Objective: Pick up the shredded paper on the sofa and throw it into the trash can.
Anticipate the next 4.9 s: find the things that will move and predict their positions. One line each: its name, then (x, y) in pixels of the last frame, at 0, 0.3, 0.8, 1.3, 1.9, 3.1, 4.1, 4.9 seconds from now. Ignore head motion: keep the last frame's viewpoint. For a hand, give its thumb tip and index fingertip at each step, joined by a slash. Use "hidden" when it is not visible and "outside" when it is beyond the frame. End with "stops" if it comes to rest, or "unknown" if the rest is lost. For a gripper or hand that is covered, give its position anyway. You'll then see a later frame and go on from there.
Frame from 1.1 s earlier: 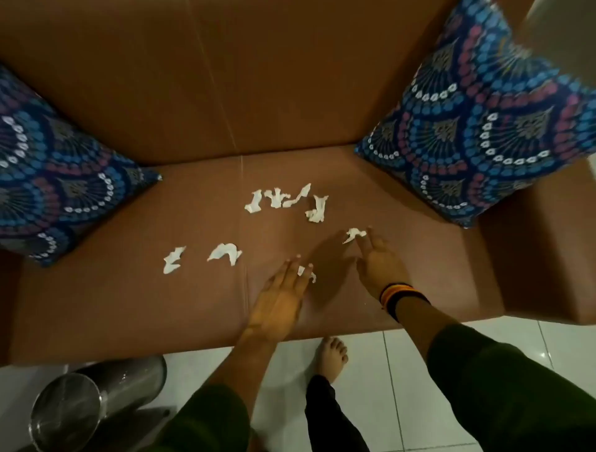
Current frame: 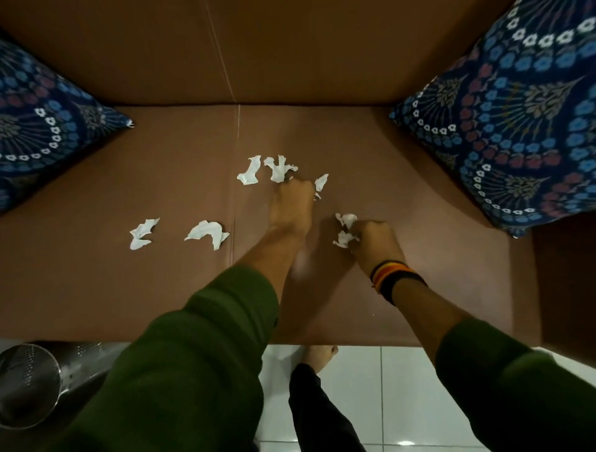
narrow white paper scrap: (320, 185) (293, 238) (41, 384) outside hidden hidden hidden hidden
bunch of white paper scraps: (346, 230) (335, 267) (93, 372) outside hidden hidden hidden hidden
white paper scrap: (250, 171) (250, 171) (250, 171) (250, 171) (250, 171) (252, 174) (6, 339) hidden
forked white paper scrap: (279, 169) (279, 169) (279, 169) hidden hidden (277, 168) (21, 338) hidden
curved white paper scrap: (208, 232) (208, 232) (208, 232) (208, 232) (208, 232) (287, 200) (18, 361) hidden
left hand: (290, 202)/(301, 199) (279, 246)/(287, 233) (68, 372)/(81, 363) outside outside (236, 187)/(244, 153) outside outside
right hand: (350, 238)/(349, 234) (338, 276)/(339, 267) (138, 353)/(133, 340) outside/(3, 398) (37, 382)/outside (284, 188)/(279, 149) (11, 355)/(1, 353) outside

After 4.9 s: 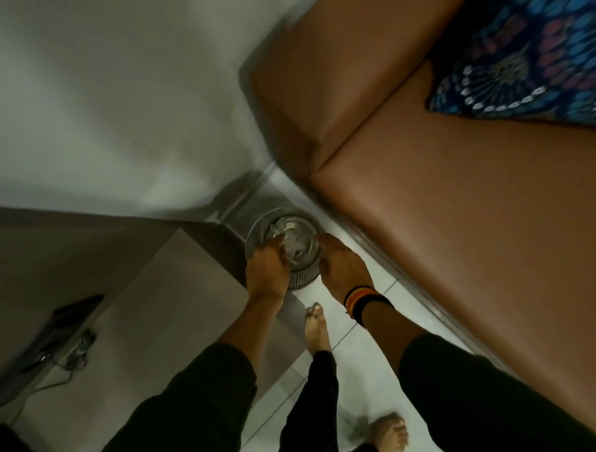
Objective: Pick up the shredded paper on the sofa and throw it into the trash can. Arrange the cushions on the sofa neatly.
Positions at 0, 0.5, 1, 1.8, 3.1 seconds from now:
blue patterned cushion: (526, 61) (526, 61) outside outside outside
left hand: (282, 245)/(284, 250) (495, 113)/(478, 83) outside outside outside
right hand: (323, 260)/(319, 234) (570, 130)/outside outside outside outside

